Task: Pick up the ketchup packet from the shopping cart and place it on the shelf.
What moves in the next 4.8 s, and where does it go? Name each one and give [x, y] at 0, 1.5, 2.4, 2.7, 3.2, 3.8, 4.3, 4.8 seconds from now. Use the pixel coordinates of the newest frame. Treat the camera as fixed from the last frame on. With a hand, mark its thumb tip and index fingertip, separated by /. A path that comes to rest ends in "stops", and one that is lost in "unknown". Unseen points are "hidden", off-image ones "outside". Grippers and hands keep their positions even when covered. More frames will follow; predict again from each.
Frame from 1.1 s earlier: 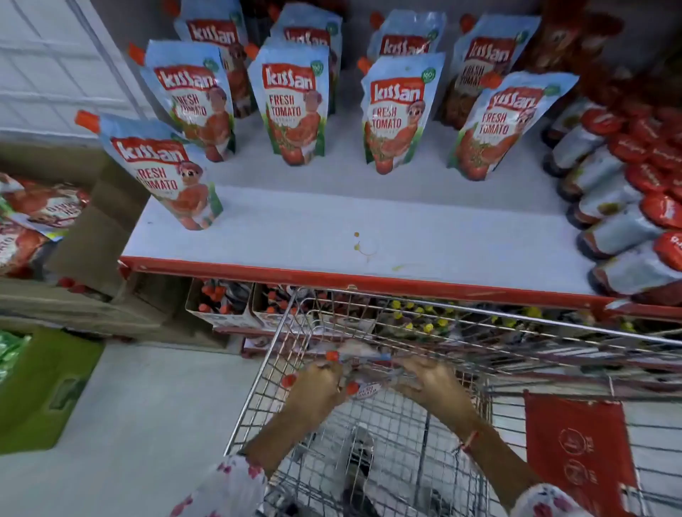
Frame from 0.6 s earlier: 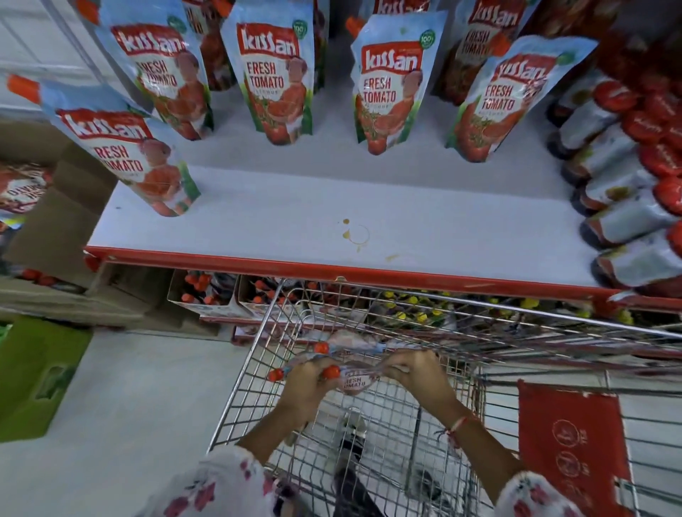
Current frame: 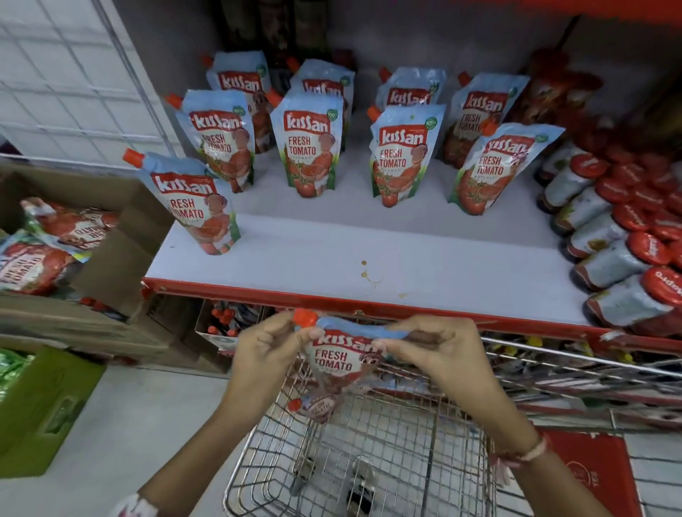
Kissan ketchup pouch: [341, 355] [302, 221] stops
Kissan ketchup pouch: [319, 404] [319, 404] [320, 401] [328, 413] [350, 360] [420, 241] [420, 223] [421, 226]
left hand: [315, 331]/[325, 323] [273, 252]/[260, 234] [291, 410]/[298, 399] [310, 407]/[308, 396] [323, 347]/[332, 332] [388, 198]/[393, 189] [397, 183]/[398, 175] [394, 189]/[397, 183]
right hand: [385, 345]/[380, 334] [346, 243]/[361, 220] [337, 383]/[332, 378] [351, 388]/[345, 386] [388, 333]/[379, 324] [465, 189]/[467, 182] [456, 185]/[456, 174] [453, 188]/[455, 177]

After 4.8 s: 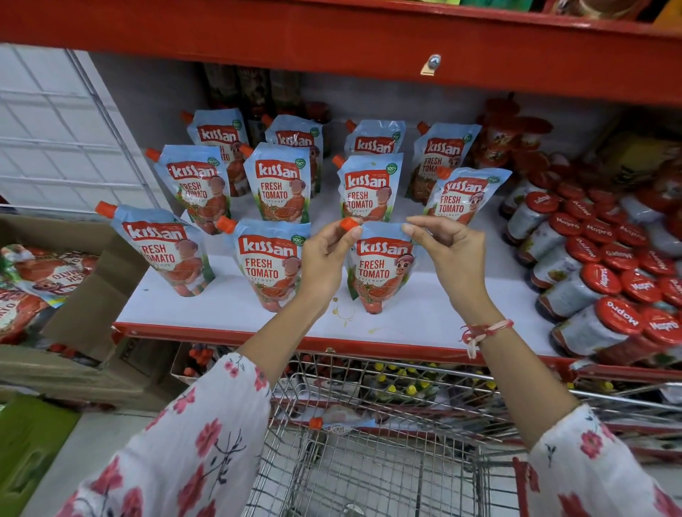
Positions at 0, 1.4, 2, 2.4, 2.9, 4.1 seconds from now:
Kissan ketchup pouch: [343, 418] [342, 418] [349, 427] [388, 378] [489, 293] [483, 278]
left hand: [355, 231]/[358, 225] [323, 427]/[322, 411] [324, 421]/[325, 408] [355, 370]/[355, 344] [452, 273]/[447, 262] [452, 281]/[438, 243]
right hand: [408, 229]/[410, 219] [368, 428]/[361, 415] [378, 415]/[368, 404] [432, 363]/[420, 355] [547, 264]/[534, 261] [532, 255]/[543, 235]

